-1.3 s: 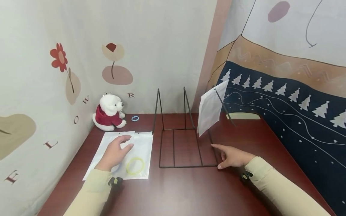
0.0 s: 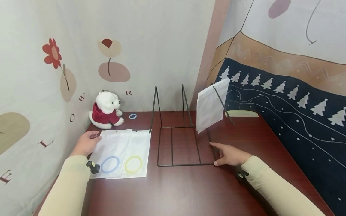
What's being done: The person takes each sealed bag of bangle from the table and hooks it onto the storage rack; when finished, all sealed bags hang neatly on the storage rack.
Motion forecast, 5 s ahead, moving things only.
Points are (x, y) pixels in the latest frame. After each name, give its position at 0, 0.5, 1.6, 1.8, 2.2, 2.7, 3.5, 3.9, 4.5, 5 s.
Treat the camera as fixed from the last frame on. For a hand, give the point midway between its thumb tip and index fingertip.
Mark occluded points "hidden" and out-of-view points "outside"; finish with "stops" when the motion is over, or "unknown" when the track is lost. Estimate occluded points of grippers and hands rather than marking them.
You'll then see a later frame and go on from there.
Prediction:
sealed bag with blue bangle: (109, 153) (109, 153) (112, 152) (112, 152) (112, 152) (107, 152) (104, 151) (104, 147) (110, 149) (122, 148)
left hand: (93, 135) (91, 136) (97, 137) (98, 135) (98, 135) (91, 130) (85, 128) (85, 125) (91, 127) (101, 130)

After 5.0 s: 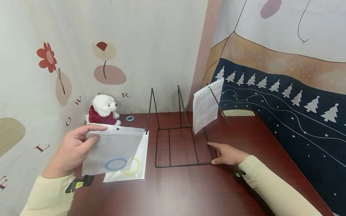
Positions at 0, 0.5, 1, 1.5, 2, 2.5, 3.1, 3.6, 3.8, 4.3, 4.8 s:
sealed bag with blue bangle: (112, 149) (127, 152) (142, 154) (155, 155) (169, 157) (182, 156) (185, 146) (186, 144) (185, 142) (185, 137) (183, 129)
left hand: (97, 133) (111, 136) (124, 140) (137, 141) (150, 143) (163, 142) (168, 133) (170, 130) (169, 129) (168, 123) (167, 116)

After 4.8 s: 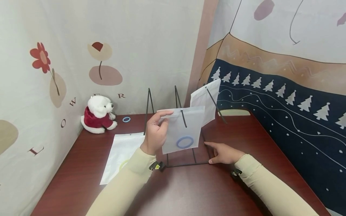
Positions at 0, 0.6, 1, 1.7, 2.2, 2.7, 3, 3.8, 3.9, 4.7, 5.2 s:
sealed bag with blue bangle: (181, 130) (179, 124) (178, 118) (176, 112) stops
left hand: (165, 116) (164, 109) (163, 104) (162, 98) (161, 96) (157, 104) (153, 111) (123, 122) (119, 123) (110, 136) (113, 137)

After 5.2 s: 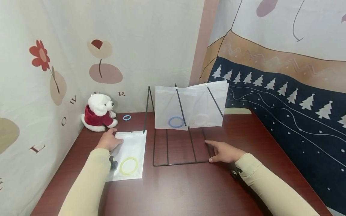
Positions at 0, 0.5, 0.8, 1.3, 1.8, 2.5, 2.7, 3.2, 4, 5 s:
sealed bag with yellow bangle: (125, 155) (126, 154) (125, 155) (125, 155) (125, 156) (127, 156) (129, 156) hidden (139, 153) (142, 155)
left hand: (113, 135) (113, 135) (114, 135) (113, 131) (111, 131) (111, 129) (112, 128) (116, 129) (120, 138) (121, 138)

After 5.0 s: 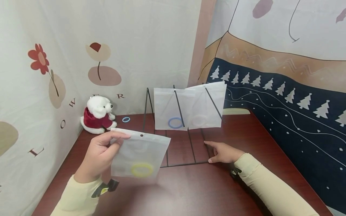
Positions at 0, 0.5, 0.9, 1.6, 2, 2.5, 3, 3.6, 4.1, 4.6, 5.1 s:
sealed bag with yellow bangle: (138, 155) (139, 153) (140, 151) (142, 149) (143, 148) (144, 146) (145, 145) (146, 144) (146, 142) stops
left hand: (120, 140) (120, 138) (121, 137) (120, 136) (121, 134) (121, 133) (122, 130) (123, 128) (123, 126) (124, 125) (124, 123)

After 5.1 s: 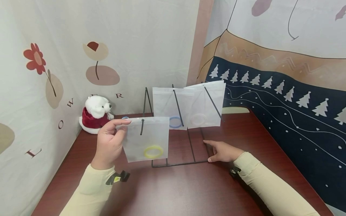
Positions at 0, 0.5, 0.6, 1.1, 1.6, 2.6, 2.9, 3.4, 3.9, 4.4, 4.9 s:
sealed bag with yellow bangle: (146, 139) (146, 138) (146, 137) (147, 136) (148, 135) (148, 132) (147, 131) (147, 129) (147, 128) (148, 127) (148, 126)
left hand: (122, 123) (122, 122) (122, 122) (123, 121) (124, 120) (124, 116) (124, 115) (125, 114) (124, 112) stops

